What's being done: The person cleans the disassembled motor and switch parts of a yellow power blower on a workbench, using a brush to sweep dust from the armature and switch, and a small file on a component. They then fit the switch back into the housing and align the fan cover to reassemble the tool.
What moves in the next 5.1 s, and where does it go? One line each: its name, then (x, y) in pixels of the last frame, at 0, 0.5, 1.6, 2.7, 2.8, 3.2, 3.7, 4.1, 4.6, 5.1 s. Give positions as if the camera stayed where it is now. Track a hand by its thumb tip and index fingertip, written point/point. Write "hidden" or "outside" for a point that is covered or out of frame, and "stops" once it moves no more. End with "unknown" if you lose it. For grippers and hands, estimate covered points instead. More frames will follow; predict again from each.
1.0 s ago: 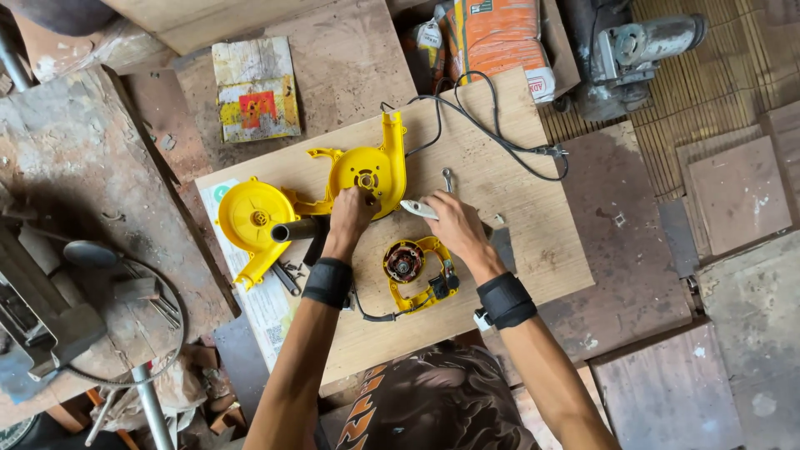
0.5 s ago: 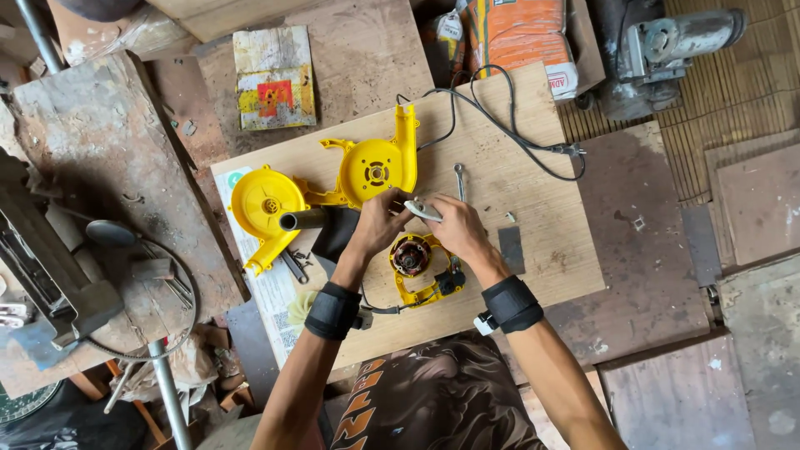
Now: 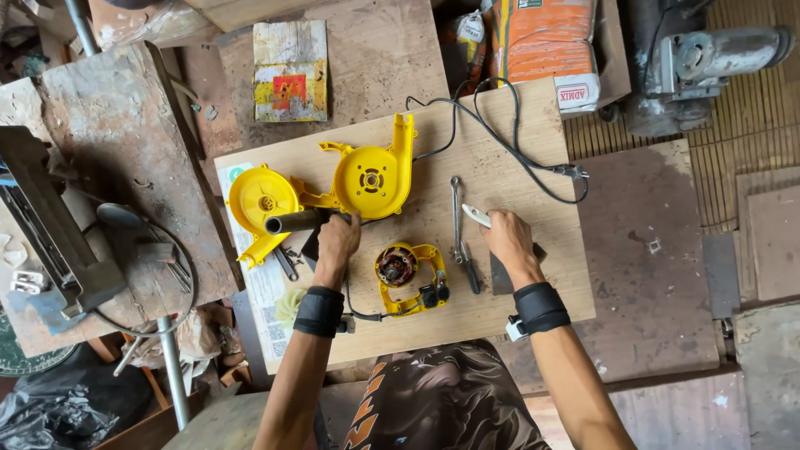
white cleaning brush: (478, 216) (485, 211) (432, 301) (437, 308) (442, 324) (408, 351) (449, 338) (481, 334) (411, 385) (485, 335)
yellow blower fan housing with vented center: (374, 177) (371, 176) (387, 252) (370, 317) (367, 318) (351, 326) (380, 323) (413, 311) (418, 307) (410, 305)
left hand: (358, 210)/(342, 226) (352, 202)/(346, 210) (363, 296)/(364, 277) (327, 358)/(328, 326) (322, 360)/(321, 327) (309, 372)/(309, 339) (339, 370)/(331, 333) (380, 357)/(374, 325) (385, 355)/(384, 322) (368, 357)/(364, 322)
right hand: (483, 223)/(489, 221) (484, 221)/(493, 223) (435, 304)/(432, 286) (424, 313)/(434, 301) (426, 325)/(441, 313) (393, 357)/(411, 336) (429, 343)/(454, 323) (470, 336)/(487, 319) (407, 390)/(412, 375) (478, 348)/(477, 332)

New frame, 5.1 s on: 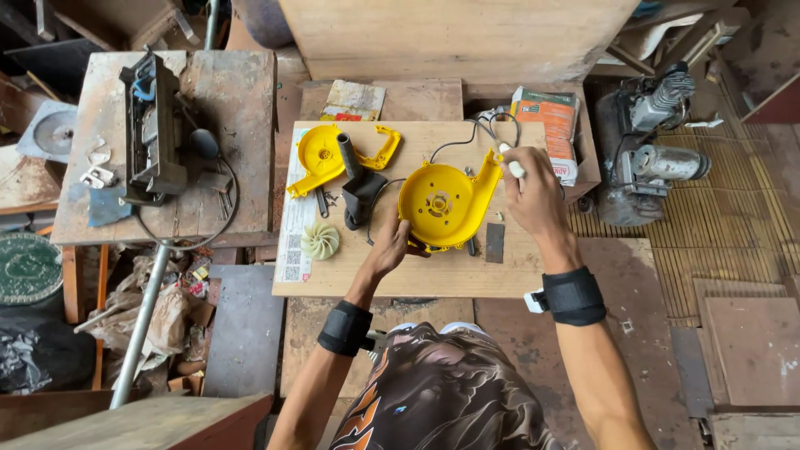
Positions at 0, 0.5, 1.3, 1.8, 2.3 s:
white cleaning brush: (511, 160) (461, 222) (466, 206) (491, 198) (477, 209)
yellow blower fan housing with vented center: (444, 205) (447, 199) (459, 202) (457, 202) (441, 187)
left hand: (407, 219)/(409, 195) (414, 218)/(416, 192) (424, 215)/(429, 192) (423, 216)/(425, 191) (409, 208)/(405, 176)
right hand: (505, 172)/(505, 163) (459, 228)/(463, 218) (464, 213)/(467, 207) (485, 196)/(489, 194) (474, 217)/(475, 210)

